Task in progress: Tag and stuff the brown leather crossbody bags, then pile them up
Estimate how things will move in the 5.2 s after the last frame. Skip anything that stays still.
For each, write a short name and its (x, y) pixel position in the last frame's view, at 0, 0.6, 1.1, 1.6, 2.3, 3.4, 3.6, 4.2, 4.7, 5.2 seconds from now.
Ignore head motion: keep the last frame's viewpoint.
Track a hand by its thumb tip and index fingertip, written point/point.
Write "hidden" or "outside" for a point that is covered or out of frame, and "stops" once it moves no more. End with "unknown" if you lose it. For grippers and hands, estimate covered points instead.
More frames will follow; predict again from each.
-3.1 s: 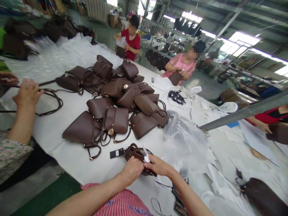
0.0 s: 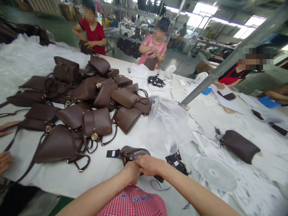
brown leather crossbody bag: hidden (140, 159) (141, 159) (140, 159) (135, 158) (130, 156) (129, 156) (140, 163) (147, 163) (145, 165)

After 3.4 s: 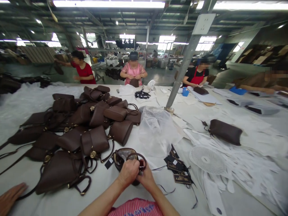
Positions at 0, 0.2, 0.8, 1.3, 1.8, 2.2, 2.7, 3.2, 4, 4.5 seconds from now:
brown leather crossbody bag: (127, 163) (127, 162) (136, 166) (144, 166) (141, 167) (141, 169) (144, 168) (150, 166) (155, 168) (156, 166)
left hand: (136, 166)/(138, 168) (135, 162)/(137, 164) (123, 157)/(125, 159) (128, 168)/(132, 161) (129, 171)/(132, 166) (129, 174)/(131, 172) (134, 177)/(137, 166) (144, 181)/(148, 171) (145, 179)/(152, 165) (154, 181)/(150, 162)
right hand: (136, 173)/(139, 162) (135, 165)/(135, 164) (146, 169)/(147, 169) (159, 164)/(159, 159) (150, 168)/(150, 159) (143, 169)/(139, 164) (143, 171)/(141, 164) (148, 171)/(148, 172) (154, 174)/(156, 173) (155, 172)/(154, 174)

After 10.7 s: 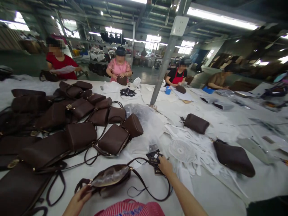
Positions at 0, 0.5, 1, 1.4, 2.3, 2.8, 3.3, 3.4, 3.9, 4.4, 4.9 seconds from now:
black hang tag with string: (155, 159) (156, 158) (154, 176) (106, 208) (94, 212) (95, 193) (98, 189) (98, 188) (100, 186) (103, 184) (105, 183)
left hand: (93, 193)/(93, 188) (90, 203)/(90, 198) (107, 196)/(114, 184) (101, 197)/(110, 203) (88, 195)/(93, 182) (89, 192)/(92, 181) (94, 185)/(95, 183) (95, 183)/(95, 184) (95, 183)/(96, 178) (95, 172)/(97, 174) (99, 175)/(101, 175)
right hand: (161, 164)/(158, 161) (163, 164)/(161, 161) (152, 170)/(150, 173) outside (89, 210)/(91, 213) (93, 182)/(95, 181) (94, 177)/(95, 174) (94, 176)/(95, 174) (97, 171)/(94, 170) (99, 168)/(97, 168) (98, 168)/(97, 168)

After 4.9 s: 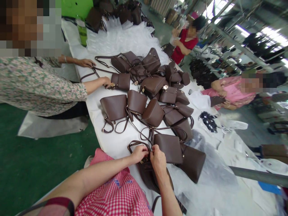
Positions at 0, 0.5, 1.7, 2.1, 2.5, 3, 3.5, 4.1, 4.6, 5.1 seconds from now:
brown leather crossbody bag: (151, 172) (151, 167) (152, 166) (152, 167) (153, 166) (152, 166) (152, 167) (154, 166) (154, 166) (152, 161)
black hang tag with string: (148, 166) (149, 173) (154, 171) (154, 171) (155, 167) (147, 153) (144, 153) (146, 152) (152, 140) (153, 140)
left hand: (147, 153)/(148, 155) (143, 148)/(145, 152) (144, 149)/(146, 148) (146, 148)/(146, 147) (145, 147)/(145, 145) (143, 145)/(143, 144) (144, 145)/(144, 144) (144, 144)/(143, 142) (141, 142)/(140, 140) (141, 141)/(140, 136)
right hand: (153, 152)/(152, 149) (148, 150)/(145, 149) (150, 147)/(147, 148) (149, 147)/(147, 148) (154, 153)/(147, 146) (151, 148)/(146, 146) (147, 145)/(144, 146) (150, 147)/(148, 145) (151, 144)/(150, 145) (151, 139)/(149, 141)

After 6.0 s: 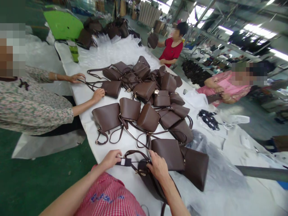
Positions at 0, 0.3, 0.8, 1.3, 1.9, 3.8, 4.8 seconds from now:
brown leather crossbody bag: (153, 179) (159, 180) (159, 180) (160, 184) (171, 194) (161, 191) (160, 191)
black hang tag with string: (125, 162) (130, 168) (139, 178) stops
left hand: (121, 162)/(124, 161) (125, 163)/(130, 164) (130, 163)/(130, 162) (138, 169)/(132, 169) (141, 164)/(146, 152) (151, 132)/(152, 139) (157, 142)/(157, 149)
right hand: (149, 164)/(148, 153) (149, 171)/(149, 157) (163, 187)/(162, 177) unknown

